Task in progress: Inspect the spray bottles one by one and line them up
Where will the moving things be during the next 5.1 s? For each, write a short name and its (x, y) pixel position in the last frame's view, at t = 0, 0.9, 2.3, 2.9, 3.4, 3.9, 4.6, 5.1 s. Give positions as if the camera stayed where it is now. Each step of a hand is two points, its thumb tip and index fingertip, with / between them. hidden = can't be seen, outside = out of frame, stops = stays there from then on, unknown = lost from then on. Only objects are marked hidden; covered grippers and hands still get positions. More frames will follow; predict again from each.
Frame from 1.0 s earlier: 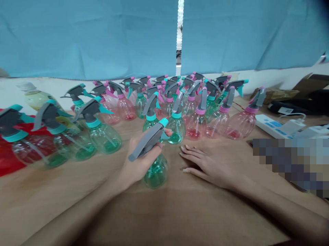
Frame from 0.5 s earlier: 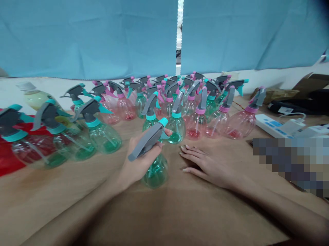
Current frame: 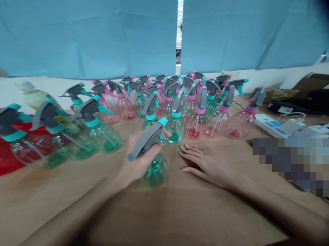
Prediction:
left hand: (161, 143)/(169, 135) (161, 147)/(165, 147) (163, 142)/(169, 134) (162, 143)/(168, 134) (163, 146)/(170, 137) (161, 147)/(166, 144) (163, 145)/(170, 144) (163, 146)/(171, 144)

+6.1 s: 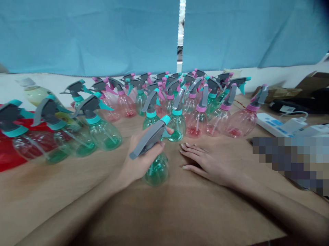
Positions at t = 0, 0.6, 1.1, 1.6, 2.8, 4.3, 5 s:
green spray bottle with grey trigger head: (154, 156) (154, 160) (153, 158) (155, 157) (154, 158) (127, 129) (126, 126)
left hand: (164, 142)/(170, 138) (162, 148)/(168, 147) (162, 144)/(167, 144) (164, 141)/(171, 139) (162, 162)/(157, 146) (134, 128)/(123, 117) (127, 143)/(115, 123)
right hand: (185, 169)/(179, 150) (185, 169)/(179, 150) (185, 169)/(179, 151) (185, 170)/(179, 151) (185, 169)/(179, 151) (145, 125)/(155, 109) (145, 125)/(154, 120)

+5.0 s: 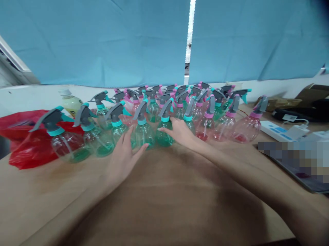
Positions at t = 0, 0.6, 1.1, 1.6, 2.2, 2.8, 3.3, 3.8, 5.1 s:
green spray bottle with grey trigger head: (165, 127) (169, 143) (179, 172) (185, 171) (176, 149) stops
left hand: (147, 143)/(136, 125) (158, 156)/(150, 138) (196, 151)/(189, 131) (192, 149)/(193, 139) (183, 133)/(184, 127) (181, 134)/(182, 129) (180, 135)/(183, 126) (180, 137)/(182, 135) (180, 139)/(184, 129)
right hand: (160, 128)/(167, 124) (164, 147)/(169, 133) (168, 181)/(174, 154) (196, 186)/(189, 161) (191, 163)/(185, 153) (194, 162)/(188, 153) stops

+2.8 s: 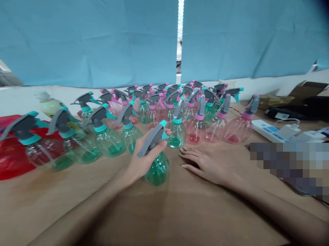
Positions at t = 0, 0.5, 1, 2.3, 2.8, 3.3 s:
left hand: (167, 141)/(168, 135) (166, 142)/(169, 132) (165, 144)/(168, 141) (165, 146)/(170, 135) (169, 148)/(174, 132) (171, 150)/(171, 130)

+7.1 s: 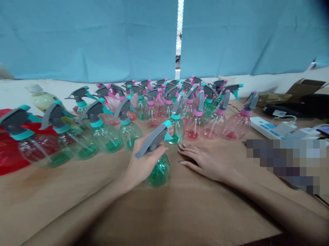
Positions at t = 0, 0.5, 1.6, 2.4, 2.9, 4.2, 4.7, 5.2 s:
left hand: (165, 146)/(165, 148) (164, 146)/(166, 148) (167, 146)/(174, 133) (166, 145)/(170, 143) (169, 145)/(174, 134) unknown

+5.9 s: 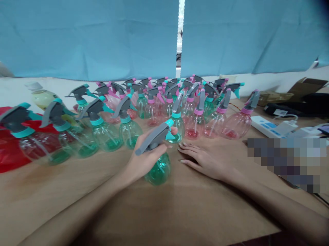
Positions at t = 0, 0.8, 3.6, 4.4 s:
left hand: (168, 145)/(175, 130) (166, 144)/(172, 143) (167, 143)/(173, 140) (165, 144)/(169, 142)

